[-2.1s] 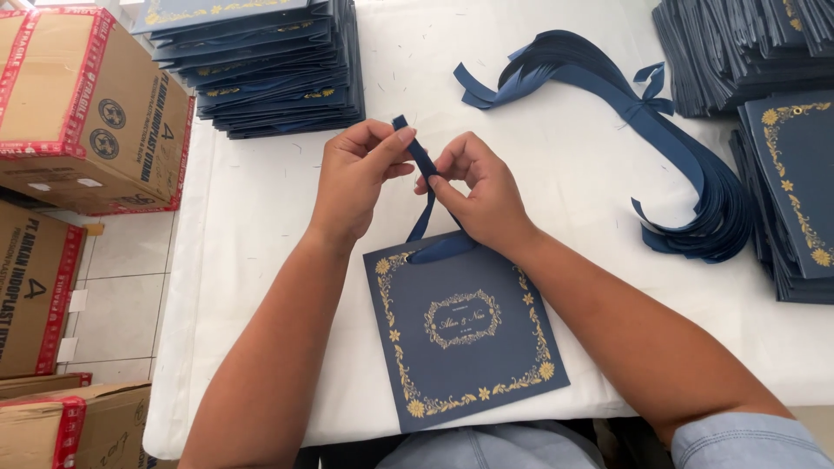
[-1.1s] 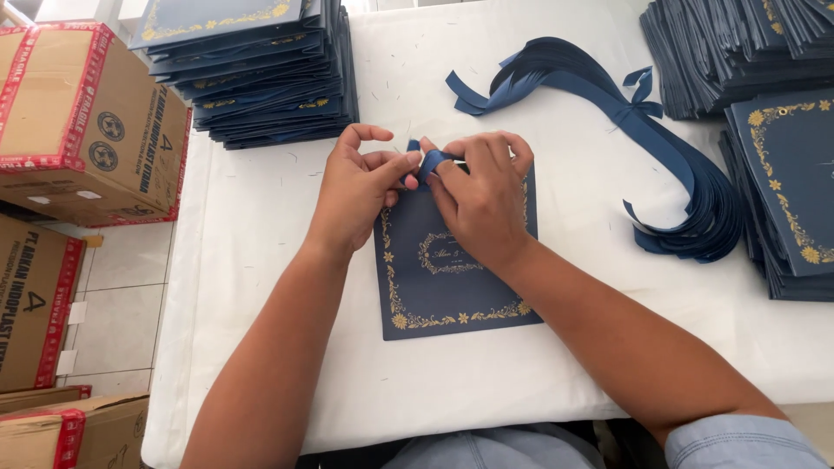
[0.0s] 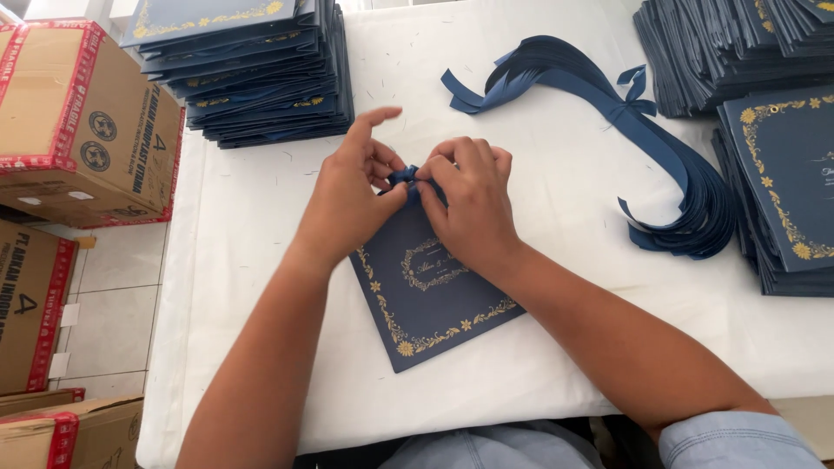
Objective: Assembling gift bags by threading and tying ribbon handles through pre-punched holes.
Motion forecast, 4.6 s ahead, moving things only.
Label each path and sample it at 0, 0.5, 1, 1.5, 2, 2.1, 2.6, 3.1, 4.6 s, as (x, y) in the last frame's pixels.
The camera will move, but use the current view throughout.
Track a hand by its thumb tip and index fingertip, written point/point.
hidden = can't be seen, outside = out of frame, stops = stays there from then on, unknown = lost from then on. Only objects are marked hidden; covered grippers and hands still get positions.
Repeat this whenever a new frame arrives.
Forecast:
navy gift bag with gold print and ribbon handle: (440, 266) (442, 261) (444, 264) (450, 276) (450, 281) (450, 281) (454, 277) (453, 281) (463, 274)
left hand: (400, 190)/(395, 112) (406, 171)/(386, 84) (411, 172)/(395, 93) (394, 162)/(383, 98) (412, 163)/(422, 140) (397, 152)/(398, 120) (415, 177)/(410, 121) (408, 177)/(408, 111) (437, 155)/(439, 158)
right hand: (421, 180)/(425, 180) (431, 173)/(418, 172) (418, 176)/(425, 152) (420, 176)/(422, 181) (422, 167)/(427, 177) (422, 166)/(425, 172) (430, 165)/(430, 167) (421, 174)/(420, 168) (450, 154)/(450, 152)

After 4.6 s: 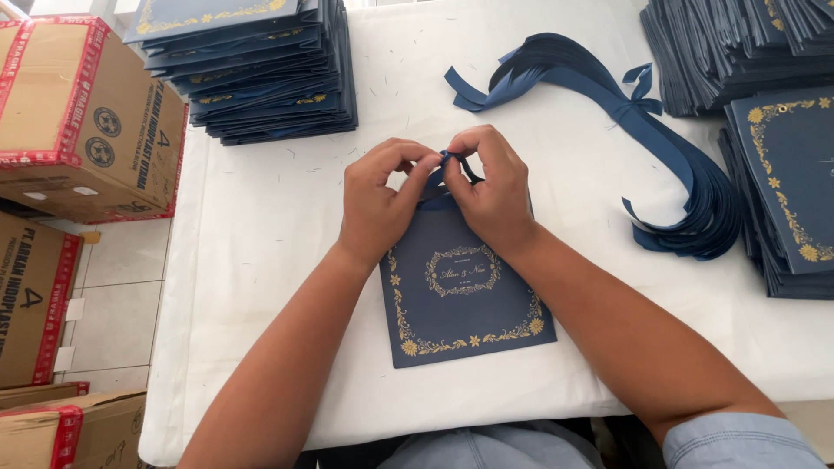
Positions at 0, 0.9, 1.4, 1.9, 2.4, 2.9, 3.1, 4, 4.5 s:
left hand: (438, 154)/(440, 156) (430, 167)/(435, 159) (431, 170)/(435, 160) (421, 149)/(426, 149) (401, 139)/(419, 136) (411, 145)/(414, 144) (419, 152)/(419, 145) (451, 172)/(451, 168) (452, 171)/(444, 199)
right hand: (451, 153)/(452, 150) (440, 168)/(444, 163) (441, 166)/(441, 166) (429, 167)/(435, 166) (432, 160)/(427, 163) (432, 163)/(429, 179) (428, 165)/(422, 176) (443, 147)/(446, 160) (428, 169)/(438, 161)

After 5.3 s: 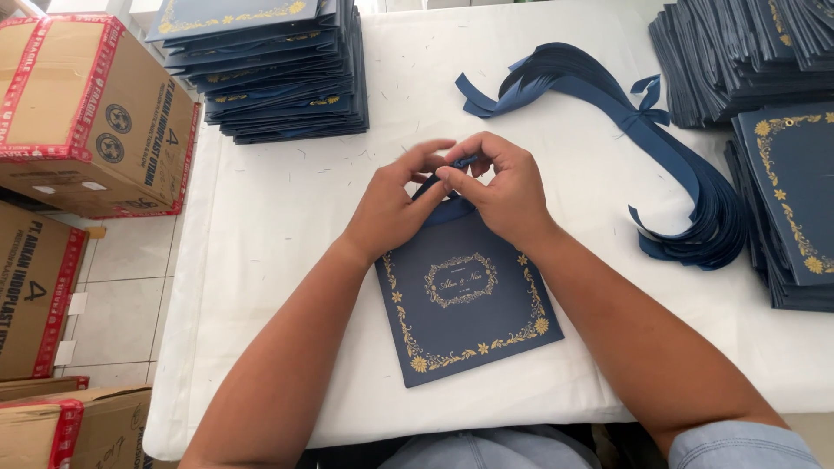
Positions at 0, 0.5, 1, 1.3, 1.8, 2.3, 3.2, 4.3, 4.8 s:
left hand: (460, 180)/(457, 143) (439, 159)/(451, 176) (443, 164)/(452, 183) (445, 167)/(450, 186) (439, 171)/(449, 179) (447, 178)/(445, 191) (438, 167)/(443, 184) (444, 175)/(444, 173) (446, 180)/(444, 181)
right hand: (440, 171)/(450, 163) (452, 152)/(450, 151) (437, 175)/(448, 149) (436, 173)/(444, 168) (444, 171)/(450, 170) (442, 163)/(439, 167) (468, 160)/(452, 135) (441, 168)/(464, 142) (445, 176)/(447, 172)

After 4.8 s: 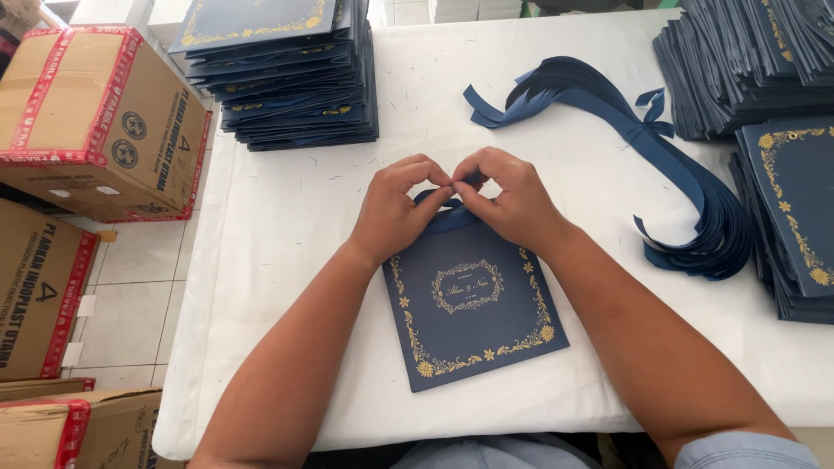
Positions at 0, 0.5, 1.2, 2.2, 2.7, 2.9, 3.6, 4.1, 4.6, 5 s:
navy gift bag with gold print and ribbon handle: (468, 289) (467, 289) (560, 349) (581, 330) (596, 317) (578, 303) (476, 225) (450, 197) (435, 193) (475, 80)
left hand: (453, 187)/(452, 187) (449, 187)/(449, 185) (485, 299)/(461, 265) (521, 419)/(481, 393) (551, 415)/(506, 399) (538, 392)/(477, 345) (426, 162)/(416, 177) (405, 184)/(393, 152) (374, 168)/(363, 141) (359, 160)/(380, 159)
right hand: (452, 183)/(455, 179) (454, 182)/(457, 181) (781, 227)/(771, 182) (522, 420)/(543, 410) (515, 413)/(554, 373) (517, 405)/(578, 369) (526, 169)/(531, 169) (493, 197)/(499, 188) (484, 220)/(482, 203) (545, 139)/(546, 124)

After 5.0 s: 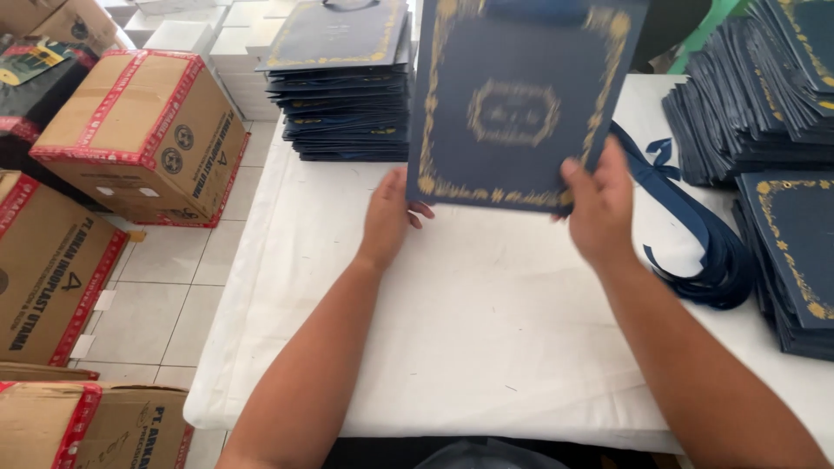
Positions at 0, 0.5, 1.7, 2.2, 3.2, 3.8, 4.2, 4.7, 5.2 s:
navy gift bag with gold print and ribbon handle: (513, 107) outside (333, 62) (337, 31) stops
bundle of navy ribbons: (658, 185) (658, 185) (658, 185) (658, 185) (657, 138) (581, 248) (590, 245) (579, 224) (583, 155)
left hand: (402, 171)/(419, 173) (453, 225)/(456, 230) (451, 228)/(457, 228) (450, 231)/(455, 233) (454, 206)/(460, 222) (561, 130)/(551, 38) (651, 296)/(642, 262) (642, 208)/(629, 213) (606, 128)/(575, 129)
right hand: (568, 160)/(570, 148) outside (304, 79)/(327, 42) (308, 24)/outside (655, 136)/(660, 137) (615, 167)/(582, 159) (592, 190)/(553, 175) (619, 263)/(565, 188) (584, 182)/(588, 175)

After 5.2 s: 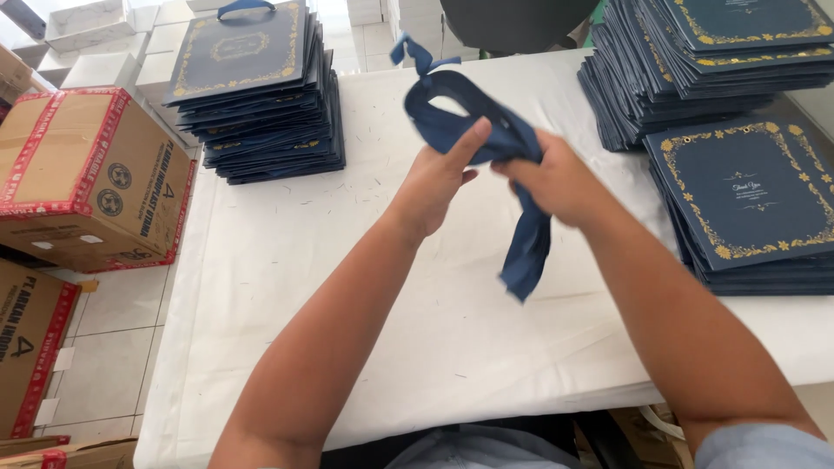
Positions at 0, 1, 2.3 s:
bundle of navy ribbons: (493, 143) (534, 130) (534, 130)
left hand: (496, 117)/(482, 119) (392, 213)/(382, 187) (383, 214)/(369, 186)
right hand: (499, 168)/(503, 161) (436, 184)/(460, 179) (443, 195)/(454, 190)

